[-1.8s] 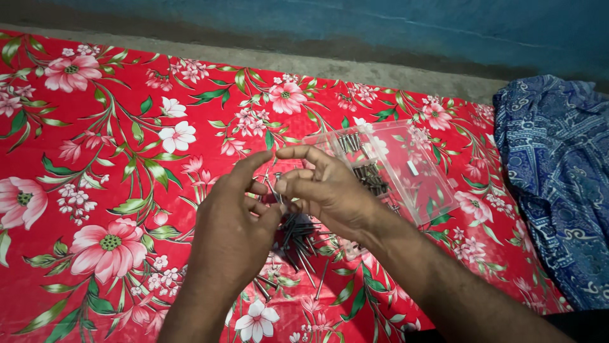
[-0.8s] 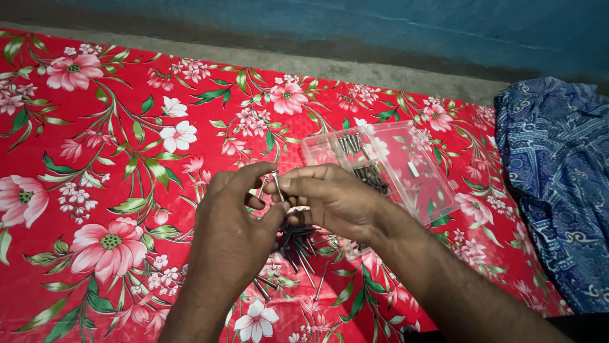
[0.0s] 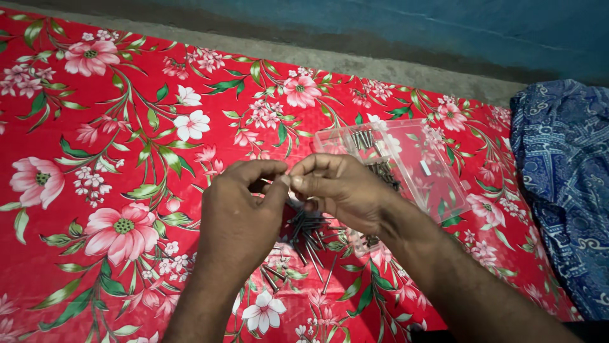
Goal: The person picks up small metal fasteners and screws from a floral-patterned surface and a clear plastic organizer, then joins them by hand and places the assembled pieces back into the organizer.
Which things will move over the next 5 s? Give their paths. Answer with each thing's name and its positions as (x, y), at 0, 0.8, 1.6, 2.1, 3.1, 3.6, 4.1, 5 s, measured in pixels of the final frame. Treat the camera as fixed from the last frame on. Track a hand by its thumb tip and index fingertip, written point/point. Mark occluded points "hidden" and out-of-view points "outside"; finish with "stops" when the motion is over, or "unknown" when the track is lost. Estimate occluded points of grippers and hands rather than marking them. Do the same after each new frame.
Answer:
short steel nail: (288, 178) (293, 182) (293, 180) (290, 177) (356, 128) (376, 137) (367, 144) hidden
left hand: (283, 178)/(279, 168) (288, 194)/(288, 163) (293, 198)/(288, 159) (293, 198)/(281, 157) (287, 187)/(282, 182) (285, 186)/(280, 185) (284, 186)/(281, 186) (263, 179)/(259, 177)
right hand: (300, 179)/(296, 178) (301, 174)/(289, 179) (300, 171)/(285, 173) (297, 179)/(292, 182) (357, 131)/(355, 130) (368, 150)/(373, 139) (367, 152)/(364, 141) (320, 191)/(318, 180)

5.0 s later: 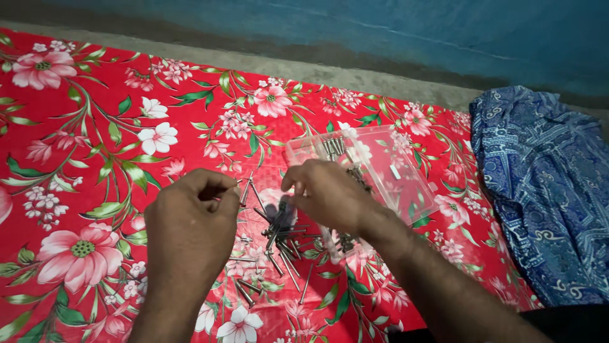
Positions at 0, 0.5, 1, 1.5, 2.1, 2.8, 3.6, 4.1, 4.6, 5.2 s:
short steel nail: hidden hidden hidden hidden hidden hidden (261, 214) (253, 193) (258, 188) (263, 193)
left hand: (233, 191)/(228, 189) (231, 188)/(226, 190) (224, 184)/(220, 187) (194, 176)/(198, 173) (89, 168)/(96, 159) (85, 161)/(97, 151) (203, 190)/(206, 185) (244, 201)/(245, 187) (246, 194)/(249, 184) (266, 214)/(260, 164)
right hand: (292, 199)/(290, 189) (294, 236)/(279, 236) (298, 231)/(284, 227) (304, 217)/(291, 209) (319, 185)/(308, 187) (263, 270)/(257, 253) (255, 223)/(256, 220) (264, 197)/(260, 192) (260, 203)/(255, 204) (268, 191)/(264, 195)

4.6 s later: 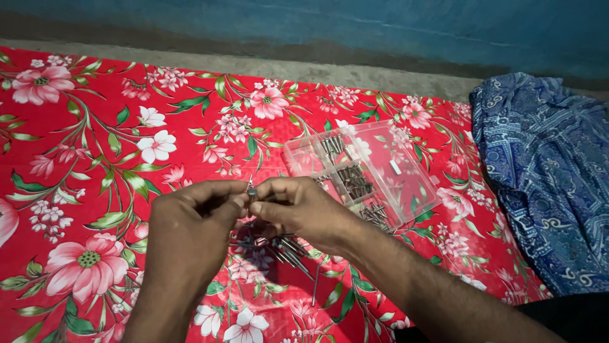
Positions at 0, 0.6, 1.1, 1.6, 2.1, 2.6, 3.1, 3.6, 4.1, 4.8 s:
short steel nail: (251, 192) (256, 197) (258, 196) (259, 200) (261, 192) (251, 200) (260, 191) (257, 193) (260, 195) (345, 132)
left hand: (239, 200)/(242, 189) (260, 219)/(251, 169) (249, 215)/(253, 184) (261, 216)/(252, 193) (245, 201)/(237, 190) (241, 205)/(244, 192) (244, 199)/(239, 185) (245, 199)/(251, 177) (238, 197)/(243, 170) (230, 201)/(233, 193)
right hand: (255, 208)/(250, 208) (261, 196)/(258, 199) (258, 205)/(258, 195) (259, 201)/(256, 194) (259, 198)/(258, 189) (251, 209)/(248, 197) (264, 198)/(261, 187) (258, 202)/(258, 194) (270, 194)/(266, 197) (341, 140)/(337, 123)

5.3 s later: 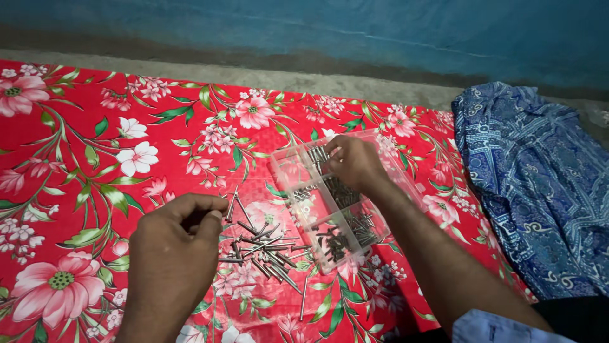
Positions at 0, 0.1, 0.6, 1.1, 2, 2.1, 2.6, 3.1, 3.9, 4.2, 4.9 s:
left hand: (217, 212)/(221, 207) (216, 213)/(220, 208) (216, 215)/(219, 210) (208, 207)/(202, 207) (128, 179)/(147, 196) (126, 178)/(145, 195) (96, 182)/(120, 192) (92, 216)/(88, 233) (116, 214)/(122, 228) (120, 209)/(123, 237) (128, 209)/(136, 226)
right hand: (331, 163)/(328, 152) (327, 167)/(327, 155) (331, 168)/(324, 156) (316, 130)/(319, 129) (283, 252)/(275, 257) (285, 243)/(273, 248) (296, 246)/(284, 248) (304, 248)/(301, 253) (300, 205)/(293, 200) (292, 266)/(269, 263) (270, 279)/(226, 257)

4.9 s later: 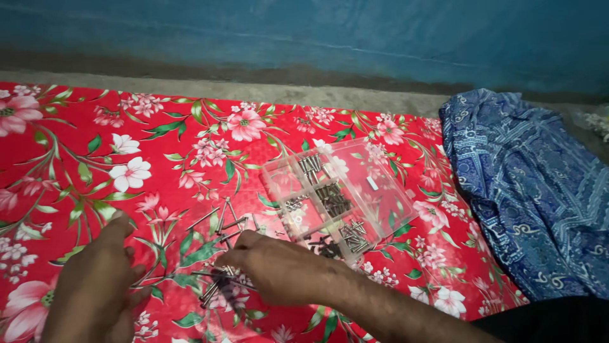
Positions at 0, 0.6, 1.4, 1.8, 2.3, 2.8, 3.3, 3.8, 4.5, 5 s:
left hand: (119, 220)/(126, 237) (119, 217)/(135, 229) (123, 217)/(143, 229) (126, 218)/(141, 226) (128, 217)/(143, 225) (137, 221)/(151, 217) (154, 226)/(166, 224) (160, 242)/(175, 235) (240, 252)/(223, 194) (241, 246)/(224, 196)
right hand: (262, 285)/(218, 265) (281, 202)/(263, 191) (278, 231)/(274, 237) (270, 255)/(271, 245) (279, 239)/(274, 231) (241, 251)/(249, 242) (250, 250)/(251, 243) (244, 249)/(250, 241) (248, 214)/(245, 222) (240, 210)/(236, 215)

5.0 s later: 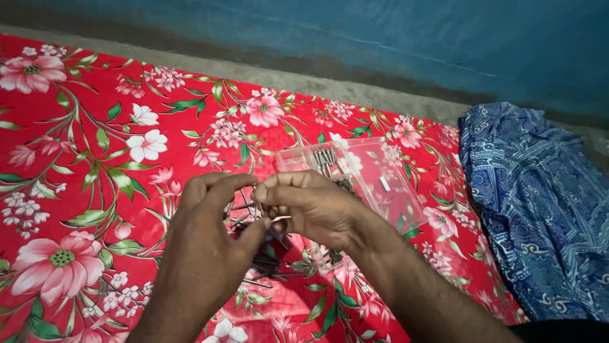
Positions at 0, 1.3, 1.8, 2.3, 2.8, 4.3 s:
short steel nail: (259, 201) (251, 209) (253, 204) (251, 202) (256, 203) (244, 200)
left hand: (261, 227)/(249, 175) (253, 216)/(246, 187) (253, 199)/(247, 191) (251, 202)/(251, 196) (255, 210)/(254, 196) (235, 203)/(232, 192)
right hand: (263, 191)/(258, 195) (260, 204)/(260, 200) (262, 211)/(257, 207) (259, 211)/(252, 209) (260, 211)/(257, 205) (253, 210)/(252, 211)

